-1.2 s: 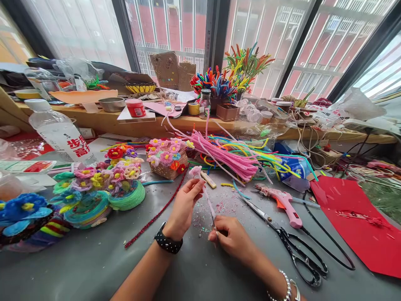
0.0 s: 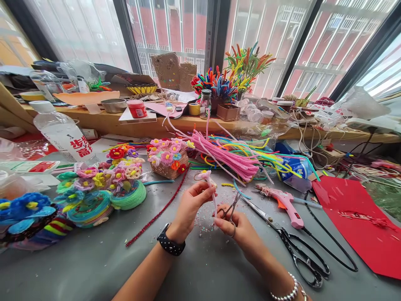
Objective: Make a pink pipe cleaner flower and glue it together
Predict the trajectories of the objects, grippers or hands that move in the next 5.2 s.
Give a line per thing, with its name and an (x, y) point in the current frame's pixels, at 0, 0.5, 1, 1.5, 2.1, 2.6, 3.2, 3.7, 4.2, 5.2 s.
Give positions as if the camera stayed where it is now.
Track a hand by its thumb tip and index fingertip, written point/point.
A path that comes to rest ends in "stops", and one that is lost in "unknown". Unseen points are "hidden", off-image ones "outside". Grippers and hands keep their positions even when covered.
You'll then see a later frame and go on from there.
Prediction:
pale pink pipe cleaner flower: (211, 189) (214, 187) (226, 212) (241, 201) (216, 177) (220, 184) (217, 181) (216, 184) (214, 180) (218, 184)
small metal scissors: (231, 211) (233, 209) (243, 202) (253, 199) (225, 217) (224, 221) (224, 218) stops
left hand: (216, 190)/(214, 189) (226, 200)/(225, 201) (233, 221)/(230, 231) (232, 225)/(230, 231) (222, 206)/(219, 211) (225, 216)/(219, 222) (225, 217)/(216, 222) (224, 218)/(215, 225) (223, 212)/(216, 218) (223, 210)/(217, 217)
right hand: (216, 221)/(219, 224) (220, 214)/(222, 220) (228, 205)/(227, 207) (239, 195)/(233, 200) (226, 226)/(212, 240) (221, 229)/(216, 245) (223, 229)/(220, 250) (221, 229)/(223, 249) (216, 224)/(227, 244) (223, 222)/(224, 246)

